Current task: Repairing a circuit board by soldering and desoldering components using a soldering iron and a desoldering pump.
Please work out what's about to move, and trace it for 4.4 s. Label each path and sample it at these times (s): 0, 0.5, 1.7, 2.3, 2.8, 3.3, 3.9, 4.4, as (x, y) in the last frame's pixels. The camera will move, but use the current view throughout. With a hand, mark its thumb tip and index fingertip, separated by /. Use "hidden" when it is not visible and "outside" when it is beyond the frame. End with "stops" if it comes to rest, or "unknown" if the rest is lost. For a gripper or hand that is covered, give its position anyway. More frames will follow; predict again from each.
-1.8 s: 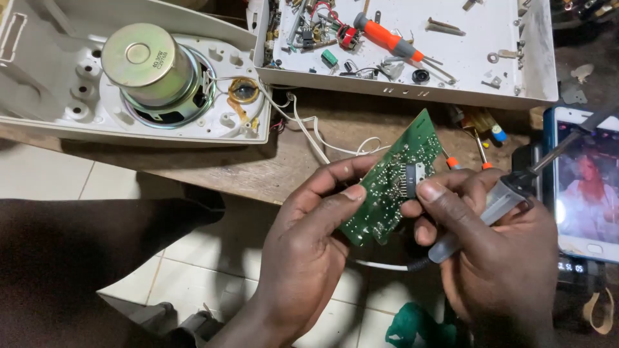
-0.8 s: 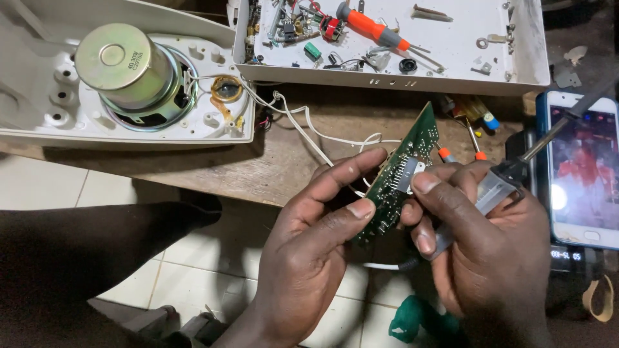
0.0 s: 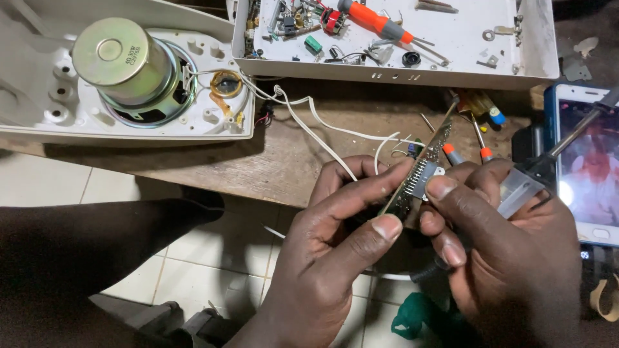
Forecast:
green and orange circuit board: (416, 164) (421, 168) (406, 179) (376, 177) (330, 180) (311, 193) (317, 188) (313, 187)
soldering iron with gray handle: (535, 172) (537, 170) (527, 183) (529, 197) (458, 204) (467, 217) (411, 224) (388, 230)
black multi-pin IC chip: (425, 180) (425, 183) (431, 190) (429, 206) (377, 218) (379, 213) (334, 208) (320, 213)
left hand: (388, 223)/(406, 167) (392, 227)/(409, 169) (379, 206)/(393, 171) (386, 213)/(334, 139) (293, 173)/(274, 99) (279, 180)/(252, 147) (294, 194)/(264, 138) (295, 192)/(266, 151)
right hand: (433, 183)/(481, 221) (431, 187)/(483, 221) (441, 195)/(475, 223) (440, 214)/(473, 235) (387, 223)/(414, 237) (389, 223)/(425, 249) (351, 210)/(381, 248) (339, 207)/(363, 251)

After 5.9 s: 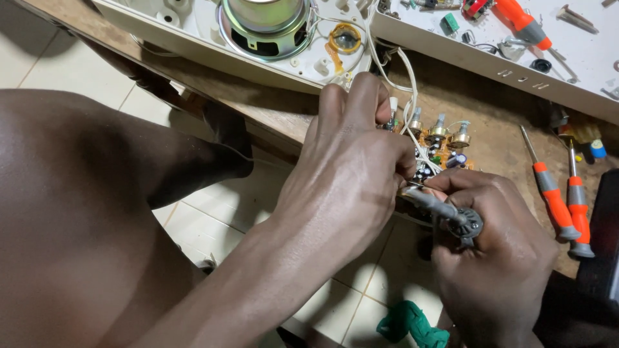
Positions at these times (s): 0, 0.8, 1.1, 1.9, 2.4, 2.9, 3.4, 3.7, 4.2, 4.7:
green and orange circuit board: (426, 159) (408, 159) (412, 159) (417, 159) (423, 158) (424, 152) (421, 155) (421, 155) (418, 148) (416, 147)
soldering iron with gray handle: (465, 223) (476, 217) (504, 214) (545, 219) (613, 203) (527, 217) (530, 212) (524, 213) (514, 211) (501, 214)
black multi-pin IC chip: (416, 185) (412, 181) (426, 178) (439, 185) (478, 184) (447, 180) (440, 179) (437, 179) stops
left hand: (396, 176)/(396, 185) (375, 159)/(347, 120) (393, 144)/(355, 133) (402, 147)/(394, 138) (396, 136)/(385, 120) (414, 168)/(401, 111) (412, 167)/(404, 111) (409, 170)/(404, 111) (426, 167)/(400, 109) (428, 168)/(396, 104)
right hand: (459, 224)/(446, 214) (433, 180)/(451, 228) (449, 176)/(469, 224) (460, 189)/(493, 232) (495, 195)/(539, 228) (468, 185)/(490, 239) (467, 177)/(489, 226) (460, 180)/(488, 224) (450, 178)/(481, 234) (447, 185)/(472, 220)

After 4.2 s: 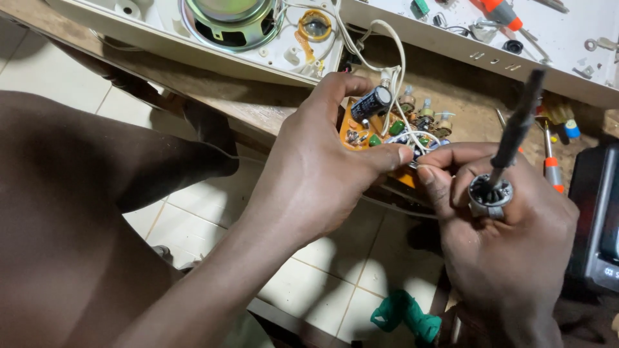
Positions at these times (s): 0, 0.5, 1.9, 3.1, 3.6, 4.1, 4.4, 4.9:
soldering iron with gray handle: (490, 191) (478, 195) (446, 240) (432, 210) (454, 207) (459, 191) (479, 192) (496, 192)
black multi-pin IC chip: (414, 163) (410, 163) (408, 169) (409, 162) (405, 160) (400, 157) (409, 156) (423, 157)
left hand: (403, 152)/(375, 94) (404, 152)/(372, 89) (406, 162)/(385, 88) (408, 156)/(388, 94) (401, 149)/(389, 92) (366, 149)/(381, 84) (370, 146)/(386, 88) (377, 148)/(390, 89)
right hand: (428, 162)/(459, 217) (425, 169)/(451, 203) (415, 186)/(427, 209) (427, 169)/(425, 198) (428, 163)/(432, 198) (420, 157)/(439, 200) (432, 156)/(450, 208) (445, 153)/(459, 206)

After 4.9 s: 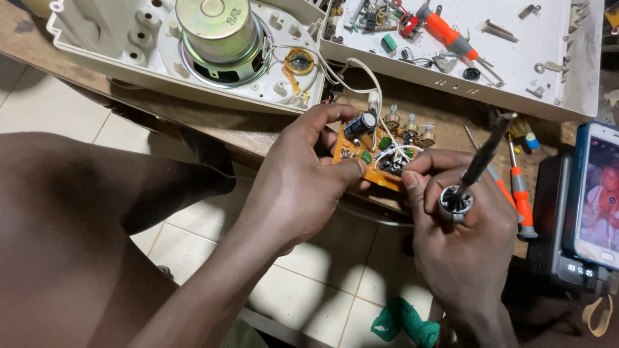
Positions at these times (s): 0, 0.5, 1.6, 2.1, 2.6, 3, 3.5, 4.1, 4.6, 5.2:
green and orange circuit board: (379, 151) (404, 155) (393, 146) (390, 133) (382, 124) (382, 124) (384, 123) (393, 118) (401, 117) (408, 108)
soldering iron with gray handle: (456, 200) (558, 182) (473, 206) (446, 234) (433, 230) (429, 237) (432, 251) (434, 265) (437, 269) (437, 253)
black multi-pin IC chip: (397, 171) (470, 179) stops
left hand: (356, 165)/(365, 113) (367, 165)/(355, 108) (371, 123)/(355, 117) (355, 108)/(360, 110) (350, 106)/(351, 109) (353, 109)/(355, 115) (358, 110)/(363, 114) (374, 120)/(375, 122) (385, 126)/(383, 124) (394, 114)/(391, 113)
right hand: (413, 168)/(427, 213) (489, 177)/(514, 219) (454, 233)/(456, 187) (442, 242)/(420, 242) (428, 230)/(409, 250) (427, 241)/(405, 261) (442, 256)/(408, 260) (441, 265)/(407, 273) (447, 267)/(408, 280) (441, 257)/(408, 270)

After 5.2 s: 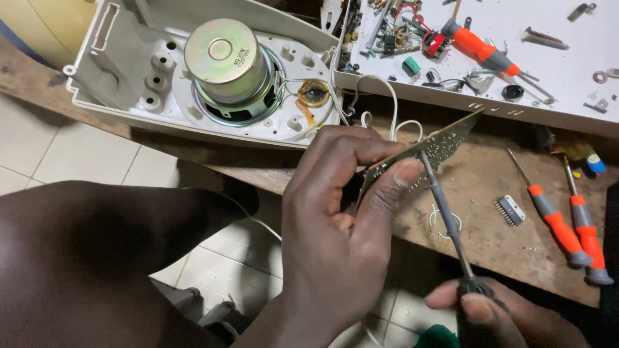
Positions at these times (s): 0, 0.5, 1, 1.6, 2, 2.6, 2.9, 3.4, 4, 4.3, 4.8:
green and orange circuit board: (424, 153) (404, 166) (401, 165) (398, 160) (400, 160) (400, 165) (415, 167) (393, 176) (407, 174) (400, 170) (400, 165)
soldering iron with gray handle: (473, 289) outside outside outside outside outside outside (468, 261) (446, 270) (444, 270) (458, 276)
left hand: (406, 162)/(403, 157) (375, 164)/(376, 133) (377, 165)/(374, 133) (372, 165)/(353, 138) (375, 167)/(351, 152) (373, 169)/(352, 158) (383, 164)/(369, 158) (360, 142)/(363, 140) (361, 146)/(362, 147) (360, 146)/(359, 144) (385, 161)/(379, 152)
right hand: (478, 295)/(439, 307) outside/(615, 282) outside outside outside outside outside (452, 273)/(472, 310) (436, 280)/(442, 314) (436, 281)/(442, 321) (441, 281)/(460, 337)

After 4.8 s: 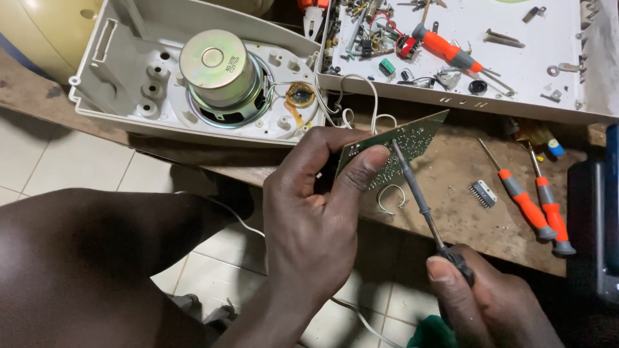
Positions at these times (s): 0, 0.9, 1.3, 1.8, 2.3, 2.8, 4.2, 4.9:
green and orange circuit board: (392, 155) (406, 149) (408, 149) (389, 158) (396, 168) (388, 164) (433, 170) (433, 170)
soldering iron with gray handle: (451, 258) (460, 268) (462, 267) (459, 253) (438, 248) (428, 257) (470, 251) (478, 248)
left hand: (378, 150)/(373, 144) (396, 161)/(387, 153) (399, 163)/(386, 158) (367, 145)/(364, 137) (369, 149)/(374, 143) (358, 146)/(363, 140) (421, 184)/(419, 184) (420, 184)/(417, 180)
right hand: (435, 264)/(456, 315) (441, 276)/(460, 319) (443, 275)/(457, 280) (444, 257)/(459, 317) (446, 244)/(409, 284) (440, 250)/(407, 297) (455, 259)/(462, 284) (457, 258)/(485, 298)

